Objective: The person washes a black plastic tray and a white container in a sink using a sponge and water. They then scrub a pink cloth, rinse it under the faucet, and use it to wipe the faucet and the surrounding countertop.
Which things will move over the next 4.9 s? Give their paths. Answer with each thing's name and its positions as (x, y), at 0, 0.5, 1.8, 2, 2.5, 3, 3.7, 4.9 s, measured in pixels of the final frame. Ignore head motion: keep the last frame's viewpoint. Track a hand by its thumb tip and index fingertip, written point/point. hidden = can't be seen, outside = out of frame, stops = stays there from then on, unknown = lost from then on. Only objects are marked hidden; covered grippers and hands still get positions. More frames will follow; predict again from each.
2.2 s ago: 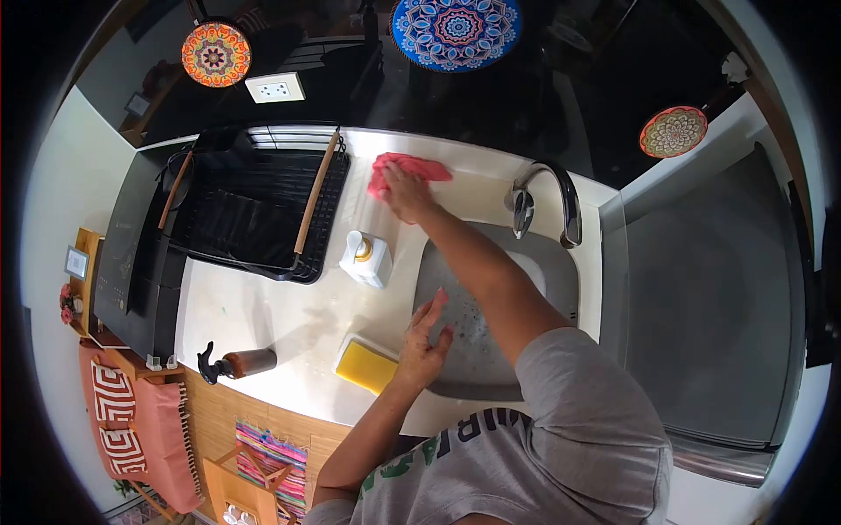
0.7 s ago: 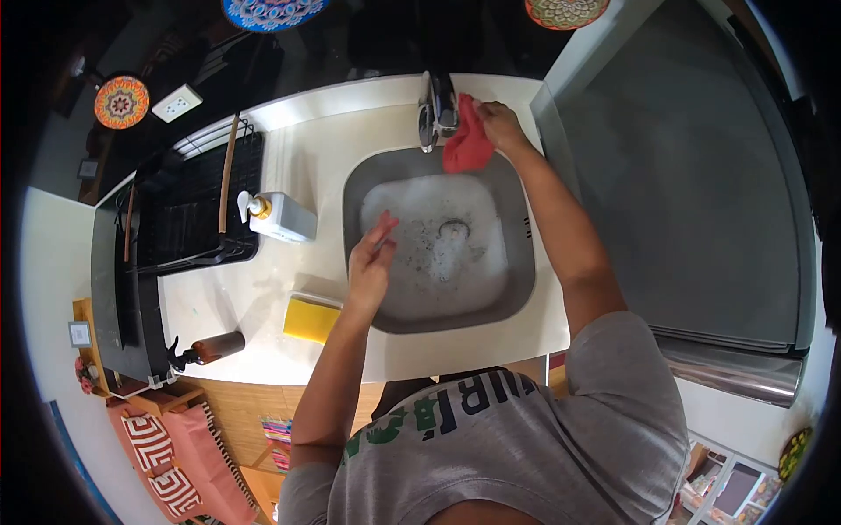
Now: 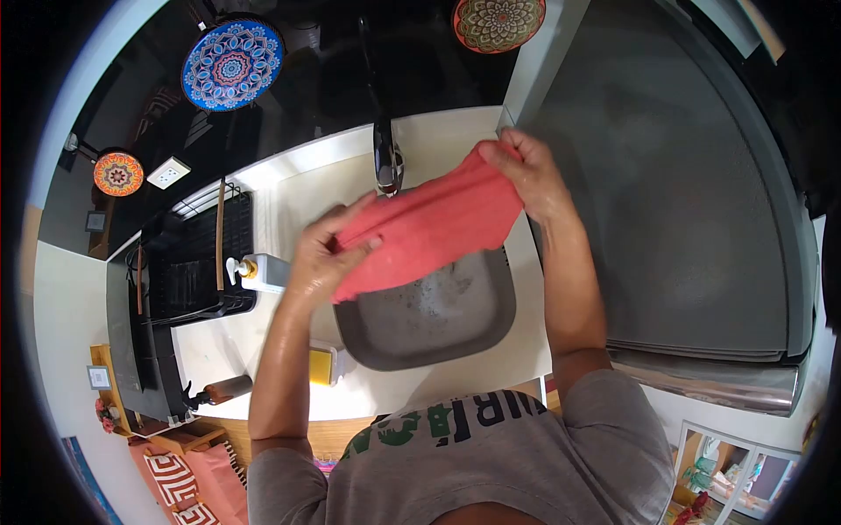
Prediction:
pink cloth: (427, 230) (395, 117) (425, 143) (434, 143) (448, 149) (417, 161) (455, 146) (394, 234)
left hand: (375, 238)/(371, 191) (350, 120)/(346, 122) (363, 178)/(364, 156) (351, 192)/(348, 171) (340, 210)/(335, 192) (337, 222)/(331, 200) (367, 232)/(362, 210) (391, 177)/(393, 176)
right hand: (482, 145)/(491, 157) (424, 112)/(421, 106) (430, 140)/(458, 129) (406, 142)/(460, 126) (460, 139)/(477, 120) (410, 158)/(420, 135) (435, 165)/(440, 145) (386, 207)/(384, 210)

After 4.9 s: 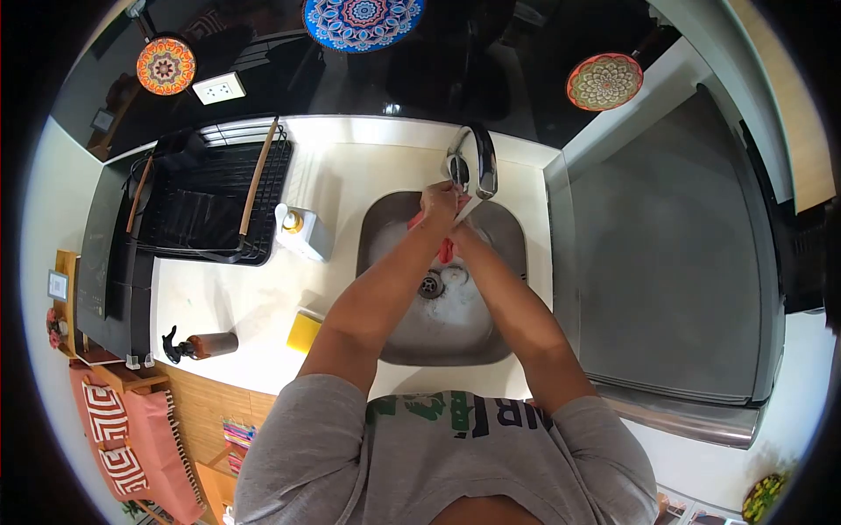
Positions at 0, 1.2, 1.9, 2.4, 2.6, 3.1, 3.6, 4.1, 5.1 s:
pink cloth: (438, 234) (440, 254) (445, 249) (428, 237) (436, 252) (436, 248) (432, 242) (430, 245) (442, 208)
left hand: (456, 180)/(455, 180) (468, 214)/(468, 203) (465, 217)/(465, 222) (437, 191)/(441, 197) (435, 224)/(429, 209) (447, 208)/(448, 198) (452, 191)/(443, 195) (444, 188)/(441, 197) (463, 146)/(456, 109)
right hand: (437, 206)/(432, 207) (437, 209)/(433, 214) (455, 219)/(458, 207) (439, 225)/(440, 221) (441, 207)/(441, 206) (451, 224)/(449, 210) (442, 229)/(434, 215) (433, 223)/(434, 220) (439, 232)/(436, 230)

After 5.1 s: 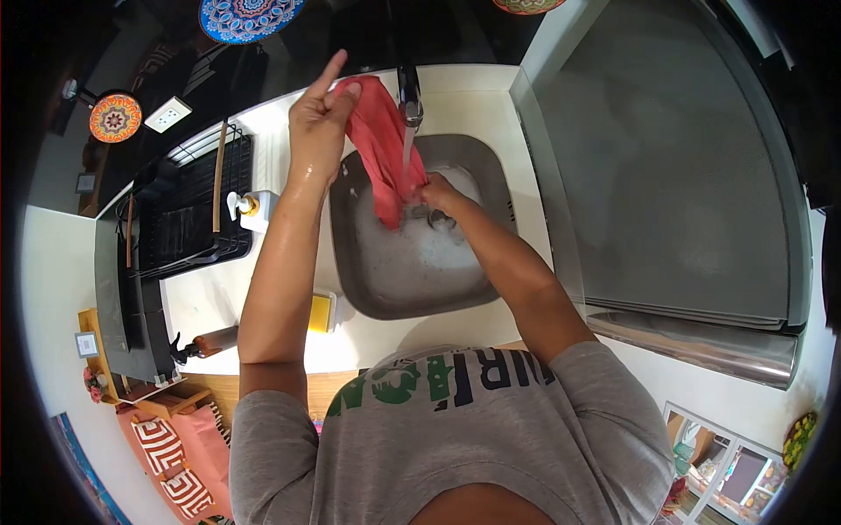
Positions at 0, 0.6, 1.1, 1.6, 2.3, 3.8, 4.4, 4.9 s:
pink cloth: (385, 151) (397, 191) (382, 160) (375, 163) (421, 156) (406, 206) (419, 161) (425, 169)
left hand: (361, 82)/(346, 50) (397, 178)/(376, 132) (377, 102)/(345, 66) (362, 111)/(333, 70) (422, 179)/(402, 137) (385, 169)/(394, 175) (428, 182)/(401, 140) (406, 166)/(381, 143)
right hand: (403, 178)/(402, 176) (391, 151)/(398, 146) (390, 157)/(392, 163) (398, 160)/(395, 153) (424, 89)/(415, 94) (407, 145)/(418, 149) (409, 125)/(410, 114) (445, 151)/(446, 146)

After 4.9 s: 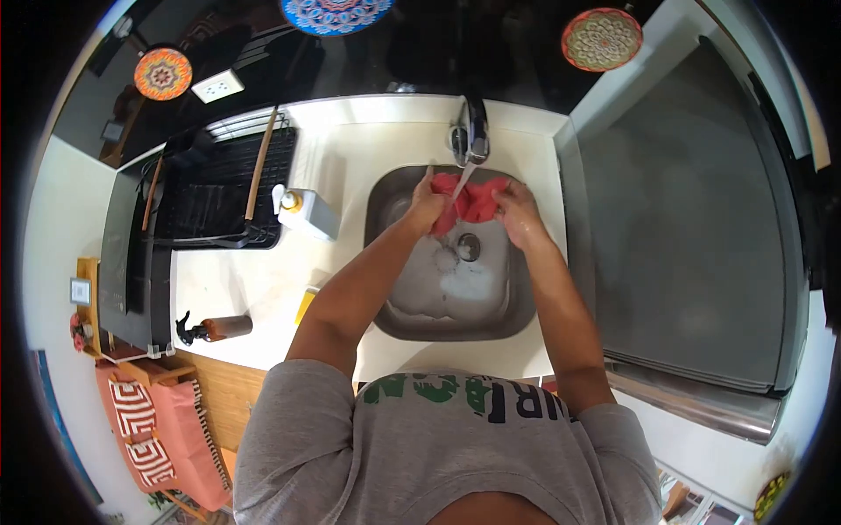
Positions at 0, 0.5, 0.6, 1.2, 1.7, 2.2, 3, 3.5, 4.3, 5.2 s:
pink cloth: (467, 201) (433, 215) (438, 218) (446, 243) (427, 251) (424, 274) (396, 256) (336, 155) (389, 115) (399, 147)
left hand: (447, 193)/(426, 166) (409, 195)/(428, 188) (412, 193)/(433, 194) (454, 234)/(450, 210) (439, 215)/(461, 215) (445, 266)/(462, 262) (380, 228)/(406, 233) (362, 255)/(357, 238) (376, 248)/(376, 224) (363, 258)/(367, 234)
right hand: (491, 188)/(491, 183) (457, 201)/(446, 198) (456, 198)/(445, 194) (462, 217)/(442, 220) (408, 240)/(415, 248) (393, 297)/(399, 296) (406, 267)/(394, 253) (327, 178)/(325, 153) (371, 122)/(368, 112) (384, 159)/(387, 145)

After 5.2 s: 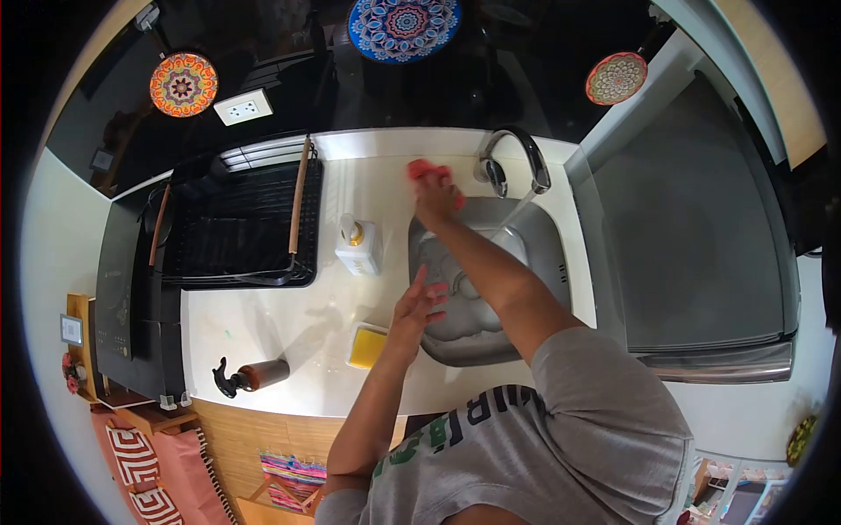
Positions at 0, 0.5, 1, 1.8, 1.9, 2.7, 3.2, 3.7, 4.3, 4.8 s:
pink cloth: (432, 180) (543, 260) (482, 167) (508, 139) (522, 125) (575, 124) (504, 168) (509, 176) (537, 179) (575, 288)
left hand: (435, 288)/(428, 265) (449, 265)/(449, 246) (475, 165)/(476, 150) (453, 191)/(447, 177) (454, 193)/(447, 179) (551, 112)/(556, 87) (463, 138)/(467, 132) (463, 155)/(466, 159) (456, 210)/(455, 194) (448, 328)/(450, 300)
right hand: (419, 192)/(421, 178) (539, 242)/(532, 233) (486, 151)/(489, 146) (493, 140)/(500, 122) (507, 140)/(512, 124) (596, 121)/(589, 89) (525, 150)/(522, 134) (508, 159)/(502, 158) (527, 180)/(529, 166) (564, 279)/(569, 278)

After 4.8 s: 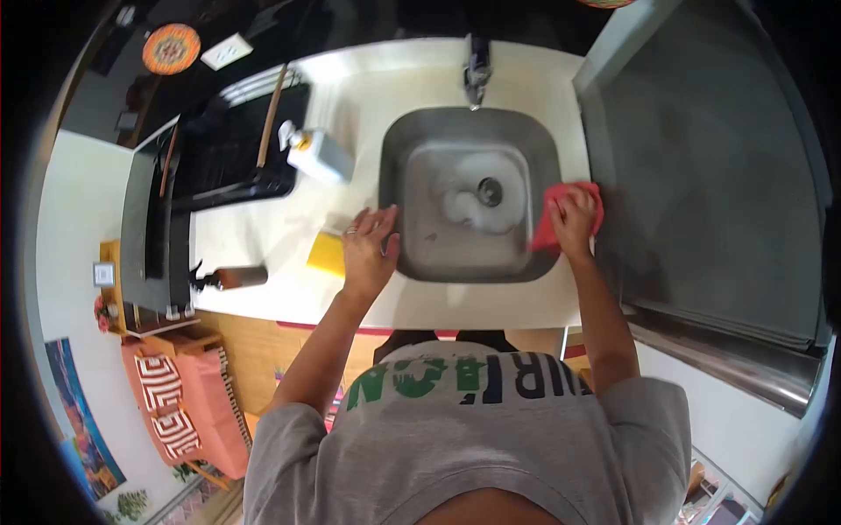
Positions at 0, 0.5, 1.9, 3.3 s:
pink cloth: (566, 213) (442, 296) (521, 262) (401, 281)
yellow sponge in white dish: (328, 252) (345, 268) (414, 211) (274, 251)
left hand: (396, 236)/(395, 205) (333, 276)/(358, 226) (412, 242)/(393, 171) (296, 269)/(259, 223)
right hand: (553, 201)/(559, 200) (420, 301)/(427, 299) (526, 258)/(542, 265) (409, 285)/(407, 269)

